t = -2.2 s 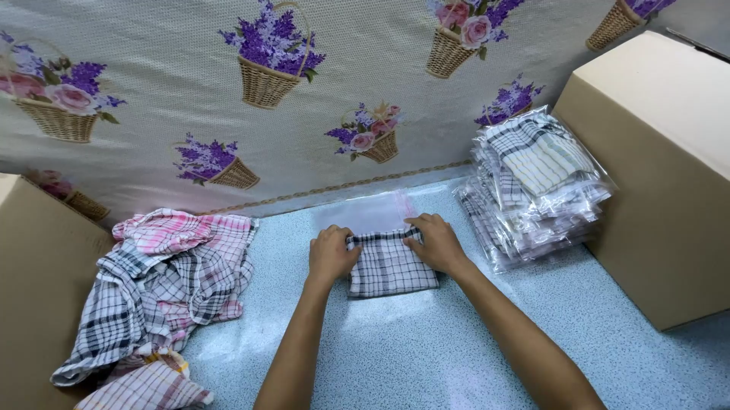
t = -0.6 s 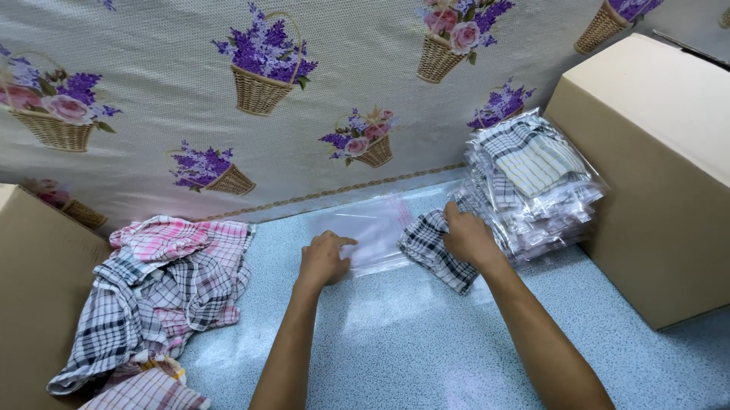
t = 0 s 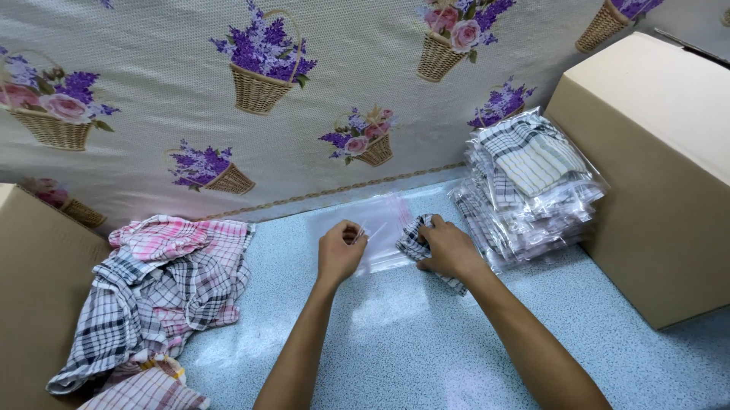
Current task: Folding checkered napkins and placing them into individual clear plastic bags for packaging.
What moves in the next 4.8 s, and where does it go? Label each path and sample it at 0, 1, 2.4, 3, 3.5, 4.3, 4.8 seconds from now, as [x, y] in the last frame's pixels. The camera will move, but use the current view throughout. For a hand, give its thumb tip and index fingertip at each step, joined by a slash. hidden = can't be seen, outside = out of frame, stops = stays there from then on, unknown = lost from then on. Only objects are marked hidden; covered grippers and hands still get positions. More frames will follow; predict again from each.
black-and-white checkered napkin: [422, 245] [437, 241] [417, 276] [397, 282] [411, 275] [410, 258] [402, 253]
clear plastic bag: [371, 231] [365, 232] [369, 230] [358, 222] [369, 226] [389, 196] [382, 194]
left hand: [365, 240]/[364, 234] [325, 223]/[324, 204] [377, 251]/[379, 246] [385, 247]/[386, 242] [375, 260]/[380, 249] [379, 234]/[354, 218] [366, 230]/[353, 220]
right hand: [421, 266]/[424, 245] [439, 241]/[434, 219] [412, 257]/[401, 252] [396, 259]/[395, 248] [406, 239]/[418, 224] [418, 221]/[432, 204] [415, 213]/[425, 200]

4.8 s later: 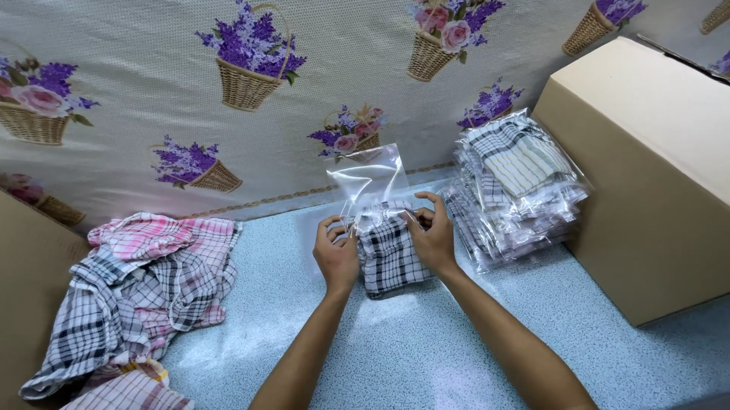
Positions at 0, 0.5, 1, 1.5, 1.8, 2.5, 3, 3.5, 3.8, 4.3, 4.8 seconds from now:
black-and-white checkered napkin: [391, 253] [386, 251] [379, 250] [371, 246] [378, 244] [390, 233] [393, 230] [395, 231] [389, 230] [381, 231] [381, 245]
clear plastic bag: [372, 194] [373, 202] [374, 214] [371, 246] [378, 247] [390, 248] [392, 246] [395, 249] [392, 250] [383, 251] [382, 260]
left hand: [355, 230]/[343, 219] [360, 228]/[336, 214] [352, 224]/[332, 210] [332, 220]/[333, 214] [351, 217]/[348, 217] [358, 214]/[367, 224] [374, 245]/[366, 204] [371, 233]/[366, 213] [358, 210]/[355, 236] [370, 240]/[363, 214] [361, 232]/[356, 225]
right hand: [404, 213]/[414, 200] [402, 219]/[411, 201] [393, 226]/[401, 202] [420, 206]/[415, 191] [398, 236]/[385, 223] [411, 212]/[401, 217] [409, 219]/[400, 209] [408, 217]/[404, 220] [401, 225]/[397, 223] [401, 238]/[396, 202] [415, 239]/[412, 208]

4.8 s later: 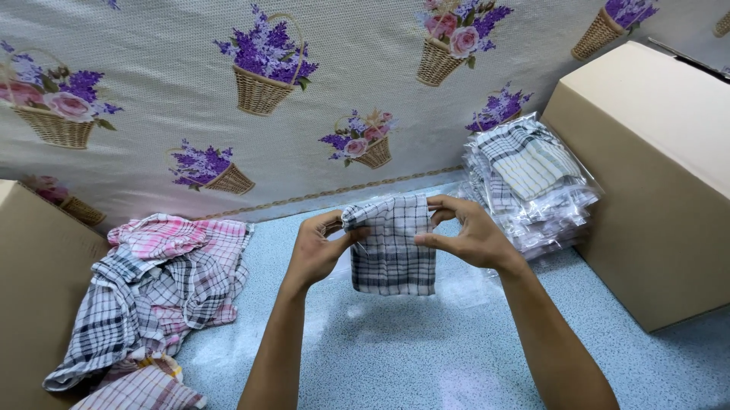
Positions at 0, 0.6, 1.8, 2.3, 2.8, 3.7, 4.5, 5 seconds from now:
black-and-white checkered napkin: [391, 245] [389, 259] [402, 269] [385, 241] [391, 238] [551, 140] [532, 155] [530, 159]
clear plastic bag: [391, 260] [389, 267] [402, 271] [385, 244] [391, 241] [551, 140] [532, 155] [530, 159]
left hand: [371, 233]/[366, 226] [367, 240]/[360, 233] [378, 254]/[370, 229] [372, 239]/[368, 206] [373, 231]/[372, 201] [361, 214]/[327, 189] [362, 274]/[356, 237] [315, 236]/[292, 214]
right hand: [424, 240]/[422, 209] [417, 246]/[420, 238] [420, 236]/[422, 230] [415, 232]/[411, 203] [416, 229]/[419, 222] [557, 162]/[634, 135] [534, 170]/[568, 153] [387, 244]/[386, 230]

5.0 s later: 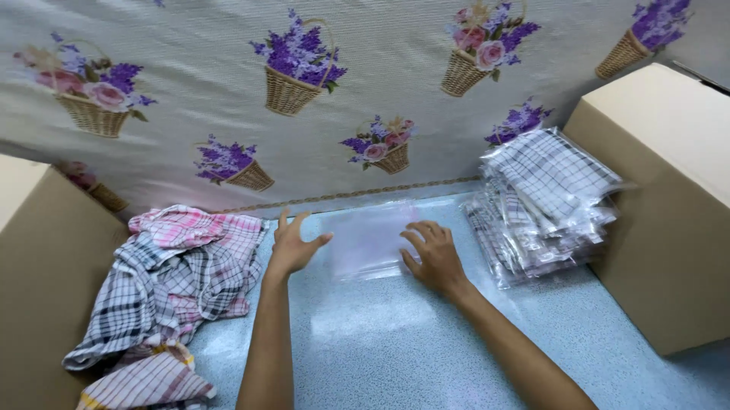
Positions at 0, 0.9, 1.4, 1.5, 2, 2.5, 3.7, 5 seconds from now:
black-and-white checkered napkin: [550, 174] [550, 174] [435, 230] [433, 230] [422, 254] [533, 151] [527, 197] [549, 188]
clear plastic bag: [550, 174] [550, 174] [435, 230] [433, 230] [422, 254] [533, 151] [527, 197] [549, 188]
pink checkered napkin: [178, 227] [189, 218] [322, 221] [337, 225] [345, 232] [340, 232] [342, 232] [385, 241]
left hand: [332, 236]/[310, 213] [216, 197]/[233, 199] [345, 219]/[353, 229] [363, 241]/[362, 237] [371, 255]/[366, 242] [367, 255]/[360, 243] [366, 258]/[361, 244] [353, 227]/[355, 218]
right hand: [402, 249]/[401, 236] [399, 242]/[404, 235] [455, 238]/[466, 225] [449, 244]/[462, 224] [434, 256]/[441, 225] [551, 166]/[564, 127] [493, 204]/[514, 164] [417, 205]/[404, 198]

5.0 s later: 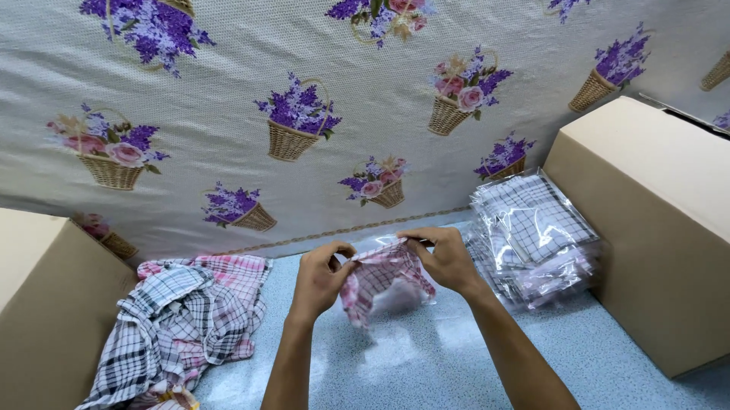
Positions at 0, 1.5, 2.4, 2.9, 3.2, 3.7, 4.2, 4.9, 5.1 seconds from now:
pink checkered napkin: [382, 277] [374, 237] [385, 331] [367, 248] [390, 284] [392, 316] [393, 320] [381, 288] [386, 291]
left hand: [353, 264]/[354, 255] [320, 277]/[321, 274] [329, 320]/[329, 306] [324, 247]/[317, 248] [369, 343]/[384, 322] [355, 307]/[355, 297] [352, 306]/[349, 304] [345, 322]/[345, 300] [358, 324]/[358, 302]
right hand: [411, 239]/[399, 233] [435, 257]/[428, 258] [415, 266]/[413, 251] [442, 217]/[446, 219] [455, 277]/[451, 274] [427, 268]/[423, 238] [448, 256]/[444, 257] [439, 288]/[447, 291] [432, 282]/[434, 282]

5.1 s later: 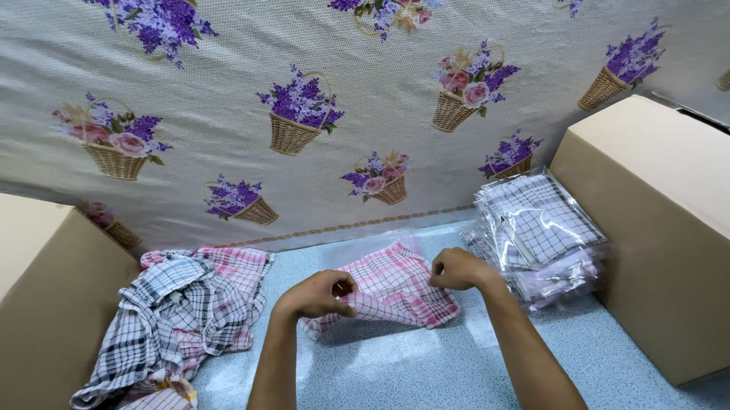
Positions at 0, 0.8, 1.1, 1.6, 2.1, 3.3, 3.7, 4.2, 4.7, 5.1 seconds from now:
pink checkered napkin: [386, 288] [378, 309] [375, 239] [379, 272] [383, 280] [389, 273] [387, 237] [387, 314] [379, 311] [381, 301]
left hand: [356, 320]/[357, 299] [323, 305]/[325, 294] [308, 235]/[307, 234] [346, 309]/[350, 290] [388, 333]/[386, 310] [325, 244]/[328, 240] [325, 250]/[324, 237] [336, 310]/[336, 305] [331, 298]/[323, 294] [335, 292]/[331, 285]
right hand: [433, 281]/[435, 281] [425, 243]/[418, 244] [451, 205]/[444, 204] [449, 283]/[448, 271] [435, 279]/[435, 261] [453, 213]/[452, 207] [465, 228]/[468, 226] [445, 297]/[447, 301] [429, 275]/[430, 265] [435, 259]/[431, 247]

